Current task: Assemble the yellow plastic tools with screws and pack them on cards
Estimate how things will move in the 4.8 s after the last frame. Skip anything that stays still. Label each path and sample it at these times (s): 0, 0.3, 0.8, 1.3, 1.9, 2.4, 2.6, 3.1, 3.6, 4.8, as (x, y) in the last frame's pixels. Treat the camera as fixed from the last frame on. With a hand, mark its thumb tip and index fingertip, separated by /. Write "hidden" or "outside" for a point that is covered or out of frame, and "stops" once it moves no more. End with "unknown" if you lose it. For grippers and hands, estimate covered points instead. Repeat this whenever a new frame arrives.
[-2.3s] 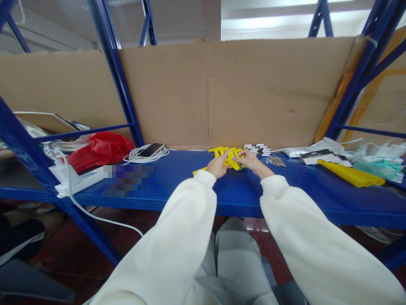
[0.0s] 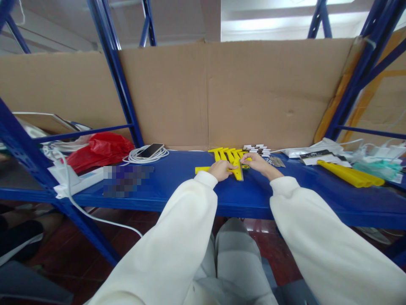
yellow plastic scraper: (233, 170) (234, 170) (235, 170) (235, 169) (230, 161) stops
yellow plastic clamp plate: (239, 170) (240, 171) (240, 171) (240, 170) (234, 159) (236, 161) (235, 163) (236, 163) (236, 162) (236, 159)
left hand: (231, 173)/(237, 168) (232, 172)/(238, 168) (232, 172)/(238, 167) (232, 171)/(238, 167) (227, 163)/(232, 158) (230, 167)/(234, 155) stops
right hand: (241, 161)/(242, 162) (238, 161)/(240, 163) (238, 161)/(239, 163) (238, 160)/(239, 156) (236, 157)/(238, 152) (231, 163)/(231, 159) (230, 165)/(232, 161) (229, 165)/(232, 161) (230, 162)/(233, 161) (272, 164)/(266, 161)

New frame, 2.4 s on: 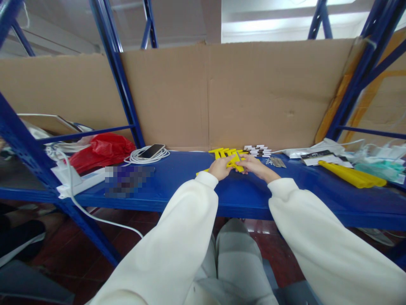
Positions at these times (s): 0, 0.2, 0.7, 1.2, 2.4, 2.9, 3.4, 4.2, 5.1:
yellow plastic scraper: (232, 164) (232, 164) (232, 164) (232, 164) (231, 162) (232, 163) (232, 163) (232, 162) (228, 153)
yellow plastic clamp plate: (237, 162) (236, 164) (236, 163) (236, 162) (236, 160) (236, 160) (236, 160) (236, 160) (233, 149)
left hand: (231, 167)/(234, 156) (229, 168)/(233, 157) (228, 168)/(233, 157) (228, 167)/(233, 156) (228, 166)/(233, 154) (228, 166)/(233, 154) (229, 166)/(233, 154) (229, 166)/(232, 154) (227, 157)/(229, 144)
right hand: (231, 163)/(232, 160) (231, 166)/(233, 162) (230, 165)/(232, 161) (231, 163)/(234, 162) (273, 164)/(267, 161) (273, 163)/(271, 162) (269, 163)/(269, 163) (269, 166)/(266, 167) (260, 156)/(256, 157)

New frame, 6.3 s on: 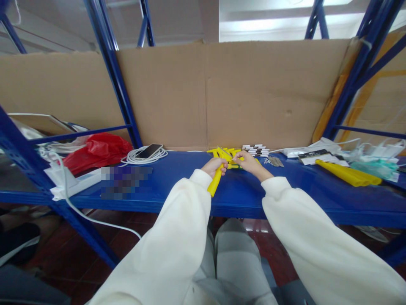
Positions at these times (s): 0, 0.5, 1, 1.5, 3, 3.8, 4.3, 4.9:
yellow plastic clamp plate: (225, 155) (226, 154) (226, 153) (226, 154) (225, 153) (217, 154) stops
green and yellow screwdriver: (236, 167) (236, 167) (236, 167) (236, 167) (236, 167) (236, 167) (241, 157) (248, 147)
right hand: (233, 159)/(234, 161) (230, 157)/(234, 154) (232, 157)/(235, 152) (232, 158)/(236, 153) (229, 156)/(234, 155) (241, 170)/(241, 165) (238, 155)/(243, 153) (250, 138)/(255, 142)

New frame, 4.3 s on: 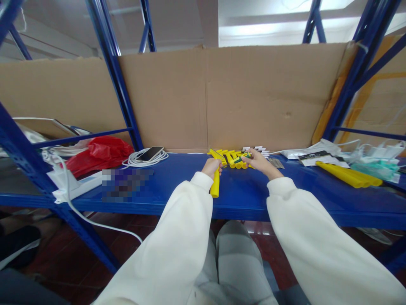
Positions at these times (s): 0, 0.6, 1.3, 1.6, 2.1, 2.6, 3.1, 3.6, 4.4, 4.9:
green and yellow screwdriver: (242, 158) (248, 149) (248, 149) (247, 150) (248, 149) (244, 150) (245, 151) (245, 152) (245, 151) (243, 149)
right hand: (239, 157)/(243, 155) (250, 140)/(255, 144) (250, 139)/(253, 144) (250, 140)/(253, 144) (250, 139)/(253, 144) (244, 144)/(247, 143) (248, 138)/(246, 145) (247, 139)/(250, 148) stops

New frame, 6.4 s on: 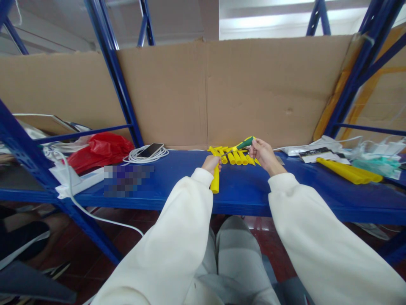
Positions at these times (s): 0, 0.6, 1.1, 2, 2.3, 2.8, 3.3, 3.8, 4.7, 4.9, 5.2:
green and yellow screwdriver: (243, 145) (244, 146) (244, 146) (243, 146) (245, 146) (244, 146) (245, 147) (245, 146) (246, 149) (243, 151) (237, 162)
right hand: (249, 136)/(251, 142) (248, 137)/(249, 141) (248, 136)/(252, 144) (248, 135)/(250, 142) (248, 136)/(251, 142) (248, 135)/(252, 144) (249, 135)/(251, 143) (245, 139)/(250, 144) (247, 137)/(253, 142) (241, 143)/(247, 147) (237, 165)/(242, 165)

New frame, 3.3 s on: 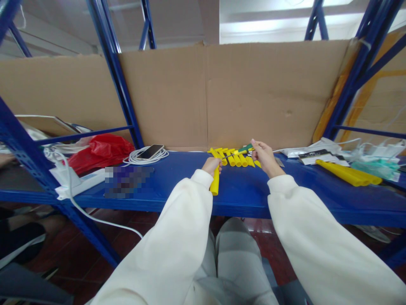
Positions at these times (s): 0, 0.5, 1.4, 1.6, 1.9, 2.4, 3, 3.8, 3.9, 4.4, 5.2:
yellow plastic scraper: (216, 172) (216, 171) (216, 171) (216, 171) (216, 171) (217, 171) (216, 162) (230, 165) stops
yellow plastic clamp plate: (216, 154) (215, 154) (215, 153) (215, 153) (215, 153) (216, 154) (218, 148) (236, 162) stops
green and yellow screwdriver: (244, 149) (244, 148) (246, 151) (243, 152) (236, 164) (239, 168) (239, 168) (239, 168) (239, 168) (239, 168) hidden
left hand: (223, 162)/(223, 159) (222, 162)/(222, 159) (221, 161)/(222, 157) (222, 160)/(223, 157) (221, 161)/(220, 157) (222, 162)/(221, 159) (220, 155)/(220, 143) (228, 170)/(237, 165) stops
right hand: (249, 137)/(251, 145) (245, 141)/(249, 146) (247, 139)/(253, 144) (241, 145)/(246, 149) (237, 167)/(242, 166) (252, 159)/(250, 160) (268, 162)/(264, 160) (264, 162)/(265, 160) unknown

